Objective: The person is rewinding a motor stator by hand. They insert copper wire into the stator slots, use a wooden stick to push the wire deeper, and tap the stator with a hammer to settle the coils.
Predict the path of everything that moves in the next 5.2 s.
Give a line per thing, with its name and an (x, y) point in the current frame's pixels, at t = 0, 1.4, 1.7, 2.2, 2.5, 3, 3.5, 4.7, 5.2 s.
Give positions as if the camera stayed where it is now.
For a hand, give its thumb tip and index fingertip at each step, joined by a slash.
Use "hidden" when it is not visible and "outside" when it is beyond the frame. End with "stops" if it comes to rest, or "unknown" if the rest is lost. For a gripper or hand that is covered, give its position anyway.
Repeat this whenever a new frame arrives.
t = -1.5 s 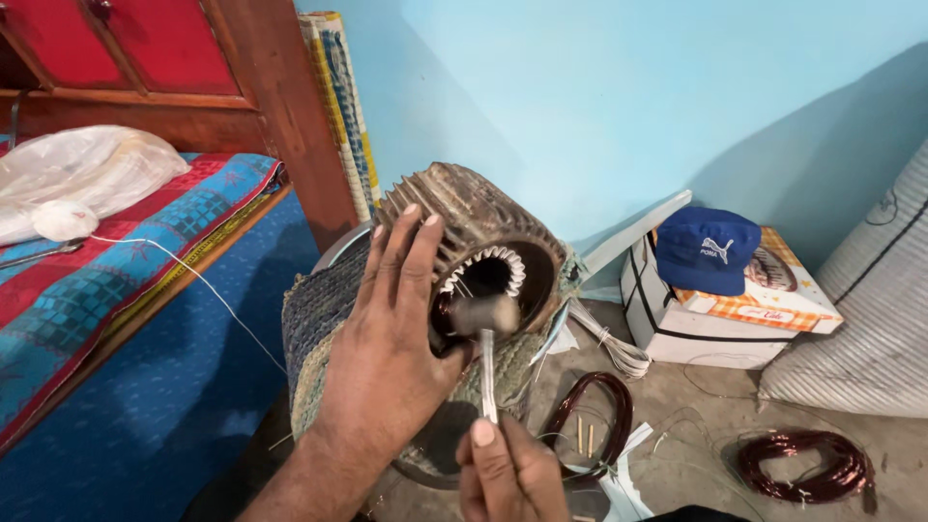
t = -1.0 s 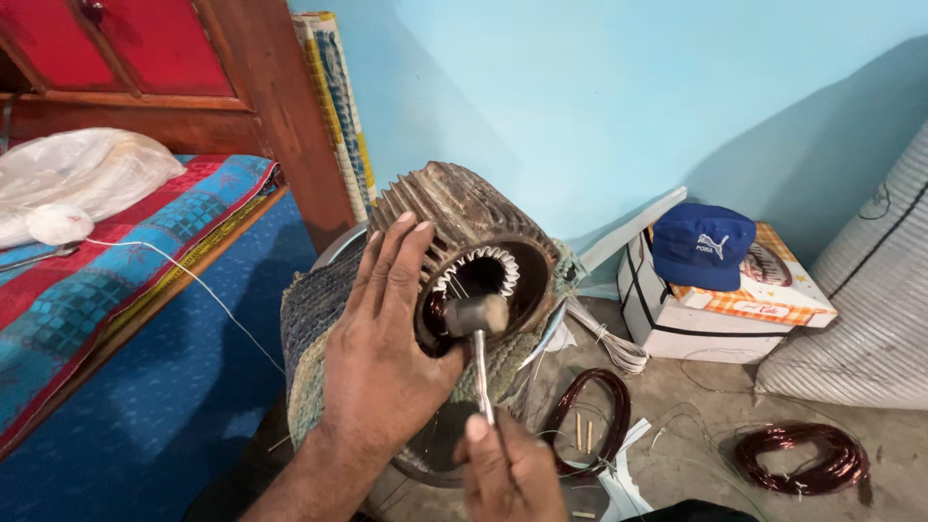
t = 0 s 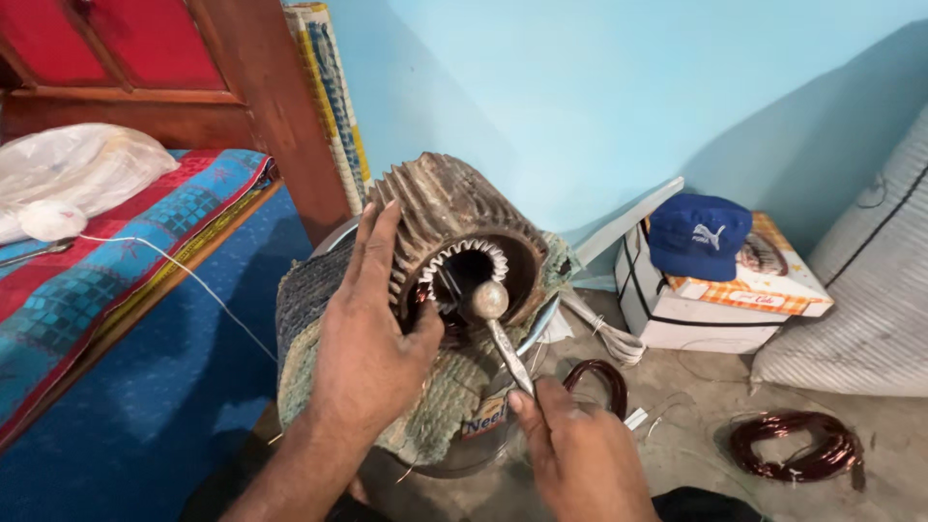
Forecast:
ribbed metal motor stator: (455, 249) (450, 250) (452, 251) (442, 248) (409, 226) (358, 265) (369, 270) stops
metal-handled hammer: (506, 342) (655, 413) stops
copper wire coil: (596, 389) (596, 389) (596, 389) (596, 389) (596, 389) (596, 389) (596, 389) (589, 408) (596, 412)
left hand: (428, 307)/(382, 197) (367, 158)/(357, 163) (424, 146)/(427, 184) (307, 147)/(370, 171) (259, 163)/(332, 179) (262, 167)/(311, 189) (205, 188)/(251, 196) (576, 479)/(589, 458) (590, 439)/(591, 431)
right hand: (520, 405)/(536, 405) (561, 280)/(580, 240) (451, 271)/(486, 230) (452, 278)/(516, 228) (401, 216)/(409, 144) (356, 256)/(311, 190) (580, 249)/(582, 242) outside (826, 427)/(825, 398)

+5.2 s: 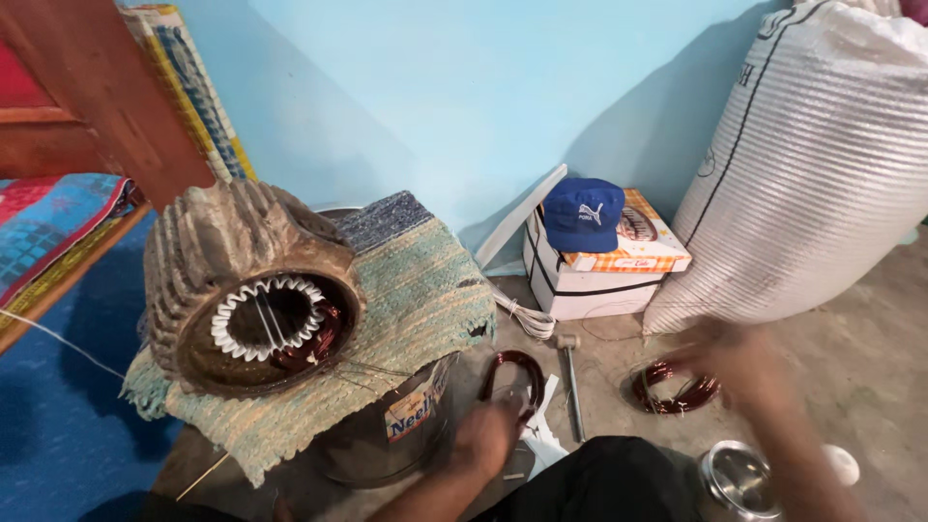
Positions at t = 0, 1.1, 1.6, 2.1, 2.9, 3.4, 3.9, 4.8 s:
copper wire coil: (512, 389) (521, 395) (527, 465) (544, 436) (563, 483) (553, 489) (549, 470) (537, 453)
left hand: (510, 415)/(511, 407) (503, 329)/(491, 338) (521, 394)/(516, 395) unknown
right hand: (686, 360)/(684, 337) (535, 388)/(521, 390) (569, 479)/(536, 477) (640, 444)/(597, 437) (677, 467)/(650, 480) (624, 442)/(613, 473) (578, 422)/(570, 425) (580, 414)/(573, 443)

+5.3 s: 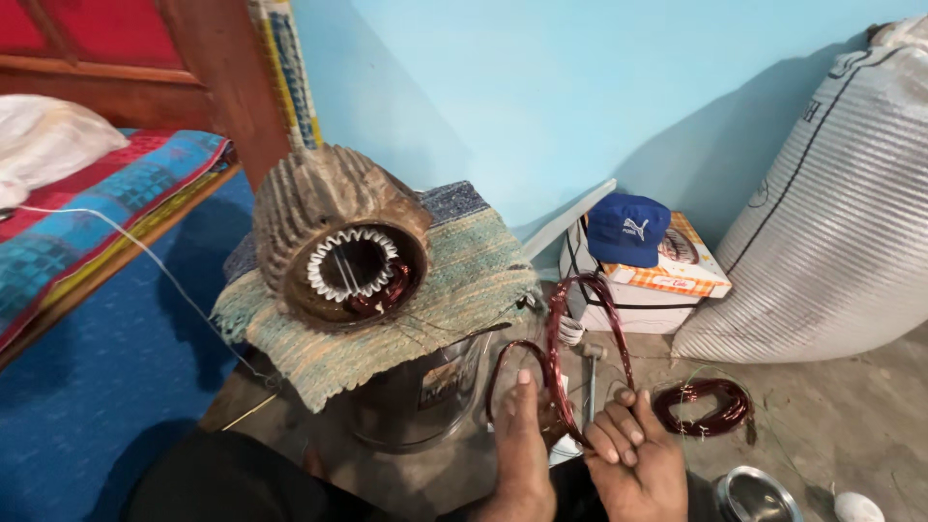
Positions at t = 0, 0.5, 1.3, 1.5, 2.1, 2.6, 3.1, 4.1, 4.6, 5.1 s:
copper wire coil: (587, 362) (563, 477) (358, 431) (354, 457) (325, 395) (315, 374) (318, 367) (327, 369) (347, 365) (325, 373)
left hand: (530, 381)/(539, 388) (551, 431)/(542, 441) (370, 302)/(354, 373) (351, 302)/(343, 400) (199, 255)/(231, 338) (286, 326)/(269, 267) (200, 255)/(234, 265) (139, 201)/(169, 264) (249, 248)/(266, 266) (229, 226)/(250, 255)
right hand: (647, 390)/(631, 402) (624, 476)/(612, 502) (395, 291)/(355, 319) (387, 273)/(346, 244) (355, 294)/(357, 317) (336, 305)/(319, 300) (329, 451)/(401, 299) (369, 413)/(411, 376) (360, 420)/(374, 371) (338, 447)/(350, 410)

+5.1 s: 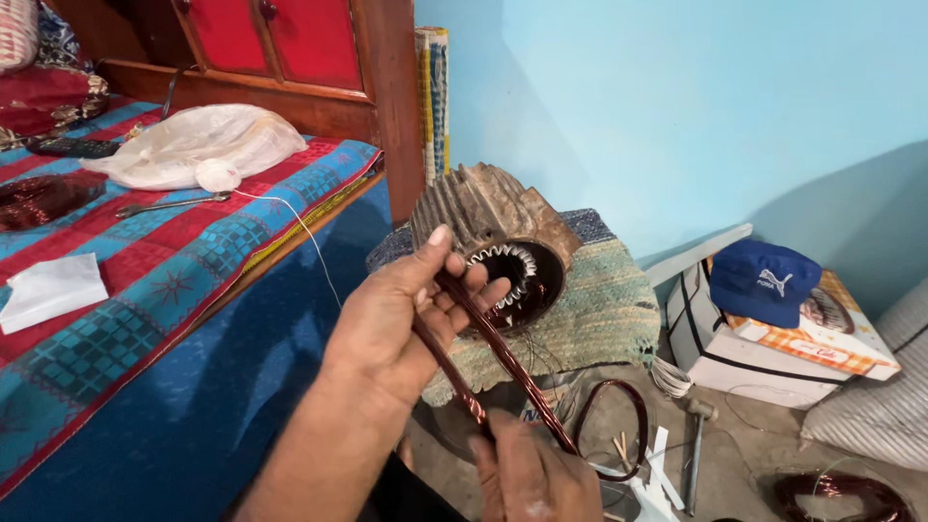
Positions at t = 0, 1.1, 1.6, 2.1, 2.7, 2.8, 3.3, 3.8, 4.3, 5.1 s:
ribbed metal motor stator: (493, 244) (493, 244) (500, 250) (515, 258) (515, 269) (514, 268) (516, 264) (515, 267) (511, 268) (525, 261)
copper wire coil: (486, 370) (530, 324) (619, 330) (604, 308) (679, 350) (672, 352) (586, 317) (578, 289) (563, 303) (549, 337)
left hand: (436, 229)/(448, 255) (453, 218)/(455, 239) (447, 166)/(465, 199) (453, 178)/(470, 201) (479, 229)/(496, 233) (480, 230)/(496, 234) (475, 205)/(490, 219) (473, 208)/(481, 224) (470, 204)/(476, 219) (499, 200)/(518, 218)
right hand: (479, 441)/(494, 409) (573, 316)/(565, 302) (632, 305)/(622, 313) (639, 291)/(639, 291) (579, 294)/(579, 287) (575, 291)/(573, 286) (594, 277)/(589, 269) (569, 311)/(584, 293) (562, 309)/(582, 292) (588, 250)/(631, 222)

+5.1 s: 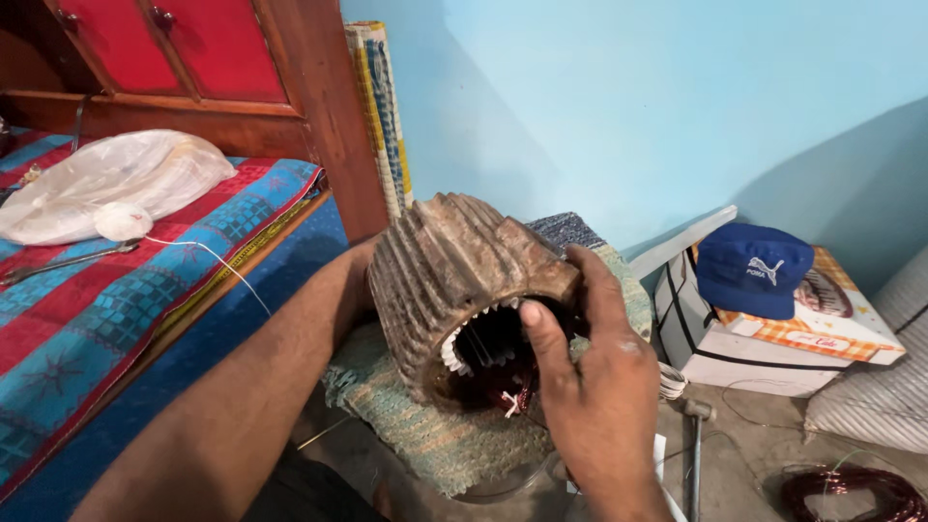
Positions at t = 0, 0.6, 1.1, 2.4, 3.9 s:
copper wire coil: (515, 380) (514, 380) (491, 374) (494, 350) (496, 363)
left hand: (442, 225)/(468, 242) (414, 262)/(431, 246) (419, 261)/(432, 227) (422, 276)/(434, 237) (418, 269)/(429, 231)
right hand: (532, 305)/(587, 259) (508, 420)/(520, 377) (486, 376)/(492, 343) (477, 355)/(476, 340) (489, 368)/(495, 347)

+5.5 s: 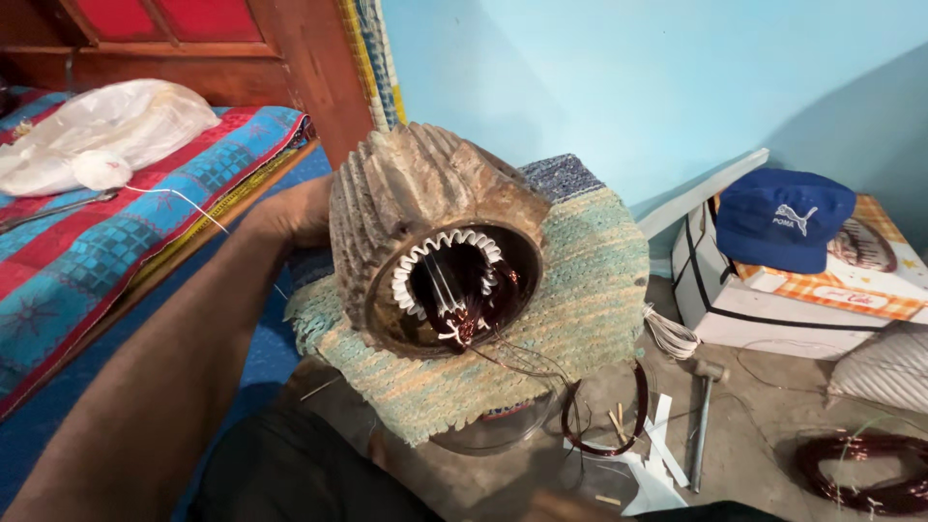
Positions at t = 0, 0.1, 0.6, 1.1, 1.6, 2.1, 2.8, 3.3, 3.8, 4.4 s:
copper wire coil: (460, 315) (458, 313) (451, 305) (472, 313) (483, 314) (485, 324) (467, 316) (464, 320) (491, 328) (483, 324)
wooden stick: hidden (644, 486) (670, 343) (505, 293) (506, 280) (556, 373) (532, 323) (469, 294) (455, 334) (526, 334)
left hand: (389, 220)/(409, 197) (392, 218)/(408, 197) (406, 221)/(418, 204) (397, 186)/(421, 172) (393, 199)/(413, 172) (397, 203)/(417, 175) (400, 207)/(421, 185) (394, 216)/(409, 175) (386, 203)/(405, 174) (396, 215)/(416, 186)
right hand: (562, 490)/(551, 486) (634, 452)/(618, 442) (658, 304)/(629, 287) (453, 276)/(456, 264) (473, 276)/(461, 277) (546, 356)/(525, 350) (522, 307)/(513, 294) (427, 285)/(439, 269) (396, 307)/(388, 300) (528, 329)/(518, 323)

